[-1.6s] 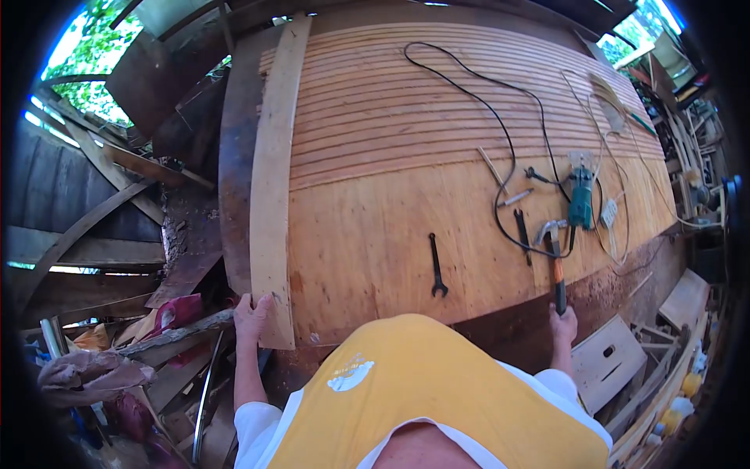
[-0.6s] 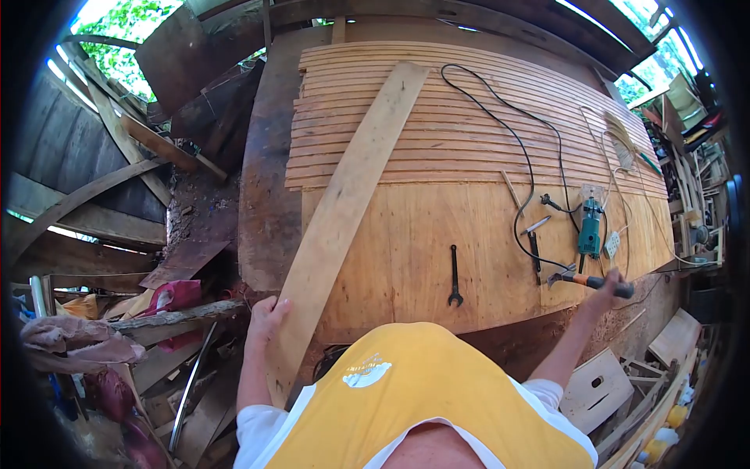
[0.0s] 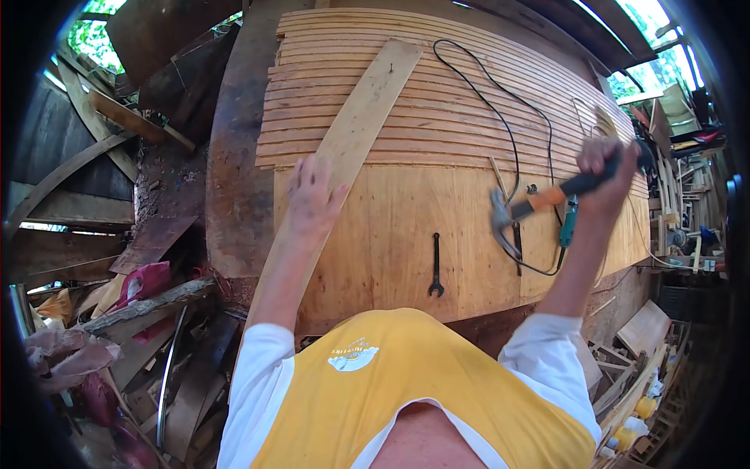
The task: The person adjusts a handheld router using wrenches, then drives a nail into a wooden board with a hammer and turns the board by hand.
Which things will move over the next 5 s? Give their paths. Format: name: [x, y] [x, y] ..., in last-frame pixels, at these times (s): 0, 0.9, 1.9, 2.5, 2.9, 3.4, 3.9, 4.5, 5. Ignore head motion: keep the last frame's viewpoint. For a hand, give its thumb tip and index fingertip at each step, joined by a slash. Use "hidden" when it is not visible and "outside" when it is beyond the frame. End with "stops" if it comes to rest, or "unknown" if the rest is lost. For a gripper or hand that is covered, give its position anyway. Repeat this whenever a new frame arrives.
long pale wooden board: [322, 188] [322, 158] [315, 173] [315, 189] [340, 247] [340, 247] [340, 247] [345, 223] [321, 235]
claw hammer with orange and black handle: [557, 195] [397, 48] [384, 54] [403, 132] [518, 372] [584, 298] [584, 273] [557, 259] [553, 276]
small metal nail: hidden [382, 62] hidden hidden [421, 282] [492, 246] hidden hidden hidden
left hand: [342, 189]/[325, 160] [354, 169]/[335, 143] [348, 166]/[335, 145] [346, 170]/[339, 144] [405, 278]/[409, 280] [490, 250]/[491, 246] [526, 208]/[525, 201] [327, 247]/[301, 225] [297, 289]/[258, 267]
right hand: [635, 145]/[608, 157] [404, 1]/[407, 4] outside [459, 89]/[465, 104] [522, 303]/[521, 297] [551, 258]/[560, 262] [563, 216]/[568, 215] [546, 215]/[559, 211] [434, 274]/[445, 260]

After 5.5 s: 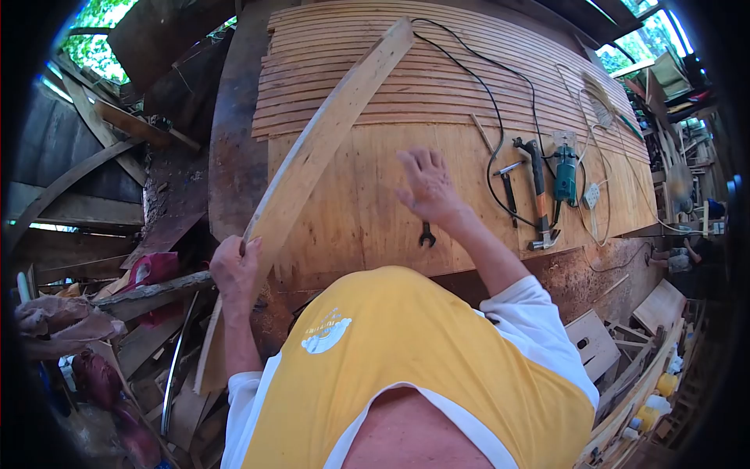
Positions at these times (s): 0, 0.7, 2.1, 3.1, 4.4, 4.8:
long pale wooden board: [299, 176] [367, 185] [393, 165] [406, 143] [363, 112] [323, 124]
left hand: [256, 241]/[243, 252] [247, 205]/[238, 199] [395, 200]/[395, 192] [380, 167]/[371, 152] [420, 41]/[392, 53] [326, 75]/[317, 89]
right hand: [402, 189]/[401, 156] [512, 173]/[533, 156] [465, 200]/[452, 216] [502, 209]/[521, 217] [377, 191]/[377, 181] [314, 191]/[310, 191]

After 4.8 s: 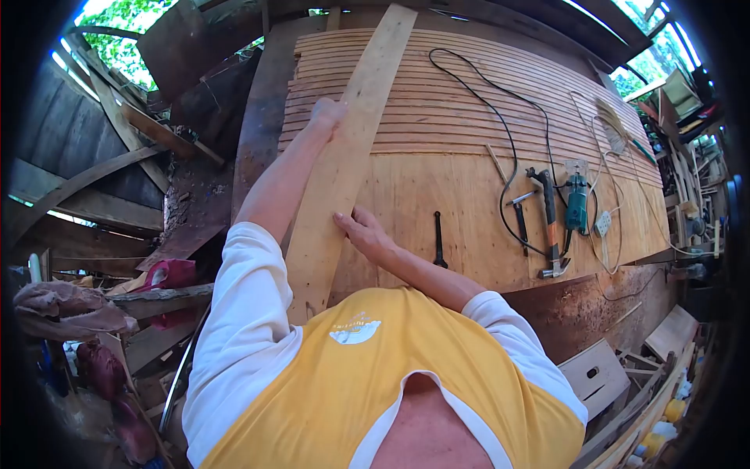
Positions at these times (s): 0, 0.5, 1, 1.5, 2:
long pale wooden board: [346, 152] [346, 141] [391, 122] [390, 115] [391, 113]
left hand: [350, 104]/[341, 116] [270, 202]/[316, 214] [273, 151]/[384, 141] [269, 143]/[384, 128] [268, 141]/[386, 125]
right hand: [335, 214]/[331, 214] [361, 132]/[351, 143] [430, 85]/[391, 84] [431, 79]/[403, 82] [431, 76]/[411, 87]

